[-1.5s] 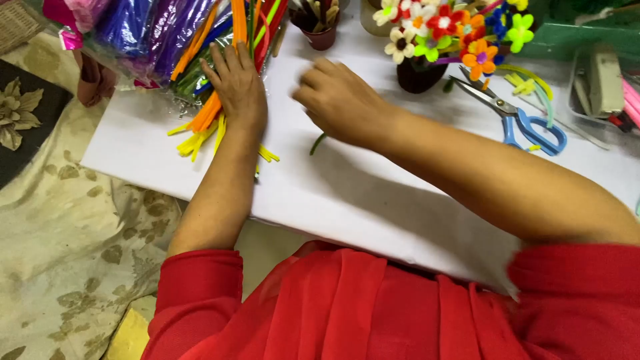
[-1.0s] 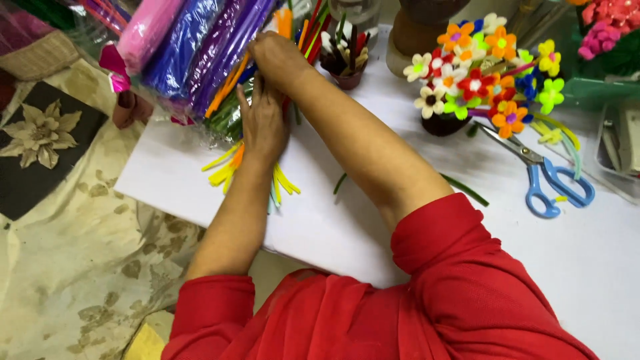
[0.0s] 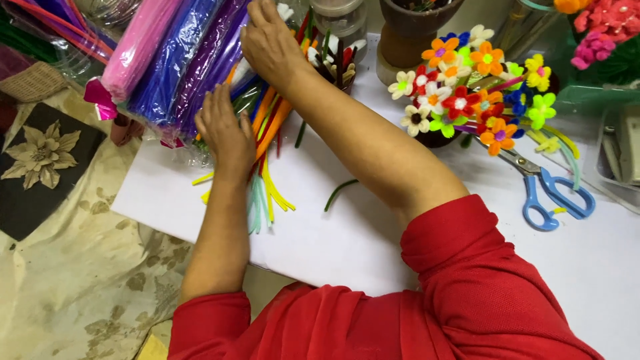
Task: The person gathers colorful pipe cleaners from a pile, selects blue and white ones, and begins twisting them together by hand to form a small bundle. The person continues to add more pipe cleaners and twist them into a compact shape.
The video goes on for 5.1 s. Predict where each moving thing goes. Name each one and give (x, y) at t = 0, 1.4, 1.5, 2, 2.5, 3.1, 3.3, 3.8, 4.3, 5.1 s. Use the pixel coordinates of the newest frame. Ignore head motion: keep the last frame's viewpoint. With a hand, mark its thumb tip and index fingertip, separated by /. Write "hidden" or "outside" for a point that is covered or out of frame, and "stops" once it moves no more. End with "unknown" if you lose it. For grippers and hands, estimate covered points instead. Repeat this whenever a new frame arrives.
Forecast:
bunch of white pipe cleaners: hidden (228, 104) (225, 104) (273, 109) (331, 115) (527, 296) stops
clear plastic sleeve: hidden (228, 111) (226, 110) (278, 121) (339, 134) (527, 295) (535, 303) stops
bunch of dark blue pipe cleaners: hidden hidden hidden hidden hidden hidden hidden (267, 109) (267, 109) (281, 94)
bent coral pink pipe cleaner: hidden hidden hidden (321, 66) (332, 66) (344, 67) stops
packet of blue pipe cleaners: (180, 60) (262, 137) (273, 140) (282, 202) (282, 202) (272, 110) (274, 101) hidden hidden (155, 83)
packet of purple pipe cleaners: (215, 58) hidden hidden (268, 187) stops
left hand: (242, 114)/(226, 85) (210, 31)/(200, 55) (215, 39)/(202, 59) (227, 121)/(213, 126) (248, 55)/(230, 47) (263, 97)/(226, 54) (260, 94)/(226, 49) unknown

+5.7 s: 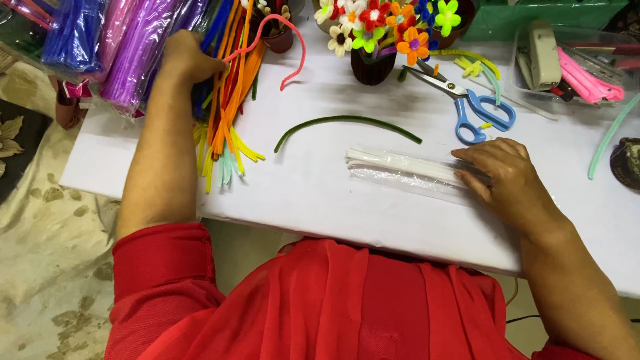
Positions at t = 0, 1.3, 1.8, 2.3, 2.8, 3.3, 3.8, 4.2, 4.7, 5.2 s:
bunch of dark blue pipe cleaners: (214, 30) (377, 138) (402, 148) stops
mixed bunch of orange and red pipe cleaners: (232, 80) (232, 80) (232, 80) (232, 80) (232, 80) (243, 29) (233, 37) (177, 12) (181, 30) (199, 44)
curved dark green pipe cleaner: (345, 118) (345, 118) (350, 118) (331, 87) (162, 58) (190, 40) (190, 40) (178, 39) (162, 38) (144, 37)
bent coral pink pipe cleaner: (279, 17) (279, 17) (279, 17) (279, 17) (279, 17) (279, 17) (273, 23) (223, 1) (207, 28) (206, 54)
left hand: (226, 66)/(214, 55) (376, 150)/(359, 138) (323, 121)/(329, 105) (298, 96)/(298, 95) (149, 44)/(162, 43) (265, 83)/(234, 31) (220, 63)/(211, 44) (174, 36)/(166, 14) (187, 49)/(161, 12) (203, 63)/(201, 31)
right hand: (459, 174)/(456, 155) (490, 142)/(500, 127) (463, 156)/(463, 132) (430, 179)/(428, 148) stops

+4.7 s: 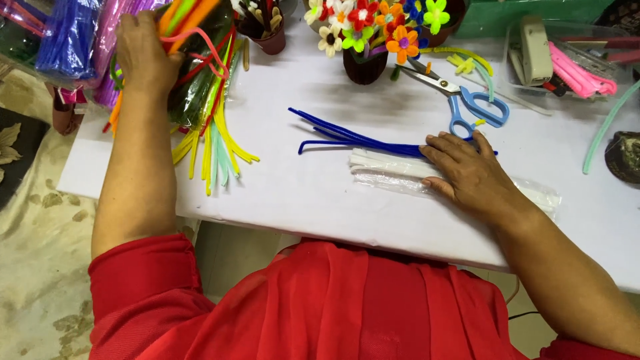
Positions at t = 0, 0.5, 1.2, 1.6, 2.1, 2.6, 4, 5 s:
bunch of orange pipe cleaners: hidden hidden hidden hidden hidden hidden (262, 9) (406, 127)
mixed bunch of orange and red pipe cleaners: (170, 35) (186, 48) (181, 49) (181, 46) (180, 46) (173, 46) (179, 53) (195, 49)
curved dark green pipe cleaner: (154, 44) (136, 43) (124, 54) (125, 53) (125, 48) (120, 61) hidden (167, 41)
bent coral pink pipe cleaner: (198, 32) (197, 58) (184, 76) (189, 79) (190, 79) (184, 90) (282, 108) (238, 84)
left hand: (180, 54)/(152, 17) (196, 67)/(193, 35) (181, 52)/(185, 46) (181, 57)/(191, 42) (189, 57)/(182, 51) (174, 55)/(174, 52) (172, 60)/(174, 53) (188, 103)/(193, 97)
right hand: (425, 181)/(421, 148) (425, 182)/(420, 148) (425, 183)/(420, 149) (424, 183)/(420, 149) (424, 182)/(420, 148) (326, 128)/(306, 104) (337, 13)/(326, 26) (468, 145)/(467, 133)

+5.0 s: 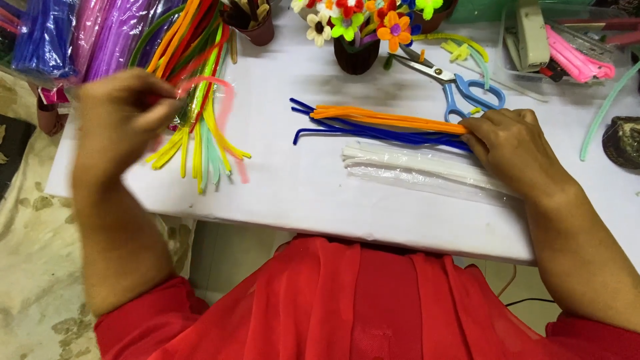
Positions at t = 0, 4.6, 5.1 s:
bent coral pink pipe cleaner: (220, 82) (163, 18) (163, 18)
small yellow pipe cleaner scrap: (475, 111) hidden (531, 118)
right hand: (464, 137)/(462, 124) (483, 105)/(475, 106) (549, 118)/(536, 111)

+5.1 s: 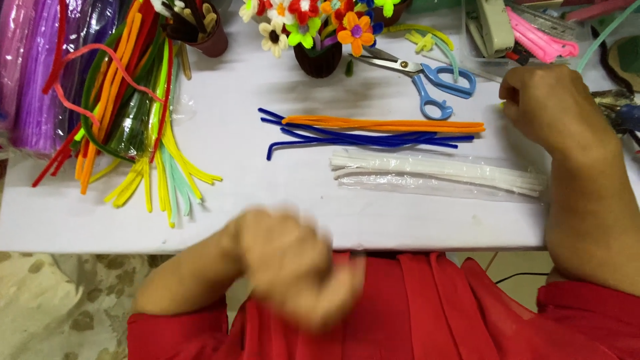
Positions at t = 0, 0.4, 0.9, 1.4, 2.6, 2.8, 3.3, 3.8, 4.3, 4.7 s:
bunch of white pipe cleaners: (438, 171) (438, 171) (413, 163) (428, 145) (396, 165) (404, 164) (391, 157) (395, 150) (413, 147) (404, 147)
clear plastic sleeve: (448, 179) (448, 179) (428, 170) (441, 151) (410, 165) (416, 164) (419, 164) (424, 156) (439, 148) (452, 146)
bunch of dark blue pipe cleaners: (368, 139) (366, 141) (339, 130) (337, 123) (338, 135) stops
bunch of orange pipe cleaners: (384, 125) (384, 125) (357, 118) (347, 112) (347, 129) stops
left hand: (359, 259)/(318, 254) (331, 144)/(337, 130) (301, 123)/(303, 124) (302, 125)/(305, 111) (330, 174)/(337, 160) (330, 165)/(333, 159) (307, 140)/(304, 138) (226, 107)/(224, 102) (258, 105)/(252, 80) (343, 160)/(347, 128)
right hand: (519, 103)/(505, 97) (427, 147)/(419, 137) (404, 172)/(404, 140) (430, 158)/(420, 108) (405, 170)/(391, 143) (401, 169)/(391, 144) (402, 156)/(398, 150) (407, 148)/(407, 142) (429, 139)/(429, 135) (424, 140)/(422, 133)

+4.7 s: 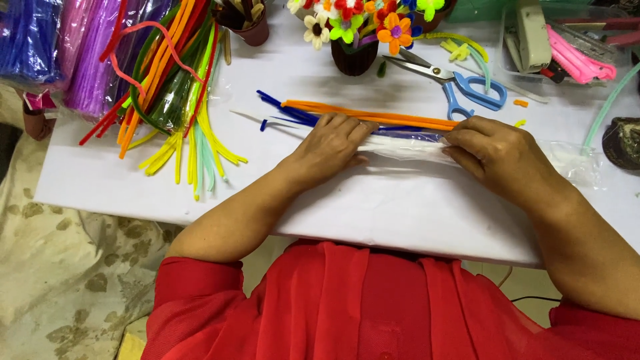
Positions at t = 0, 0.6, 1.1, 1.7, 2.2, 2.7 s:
bunch of white pipe cleaners: (428, 149) (427, 153) (425, 95) (415, 116) (410, 117) (410, 117)
clear plastic sleeve: (475, 154) (487, 160) (561, 82) (547, 103) (427, 143) (132, 48)
left hand: (364, 159)/(372, 128) (366, 150)/(368, 136) (326, 114)/(318, 109) (349, 133)/(351, 96) (406, 249)/(415, 159) outside/(90, 1)
right hand: (448, 147)/(447, 140) (442, 150)/(448, 148) (598, 96)/(607, 77) (572, 109)/(574, 107) (436, 158)/(445, 145) (442, 150)/(449, 124)

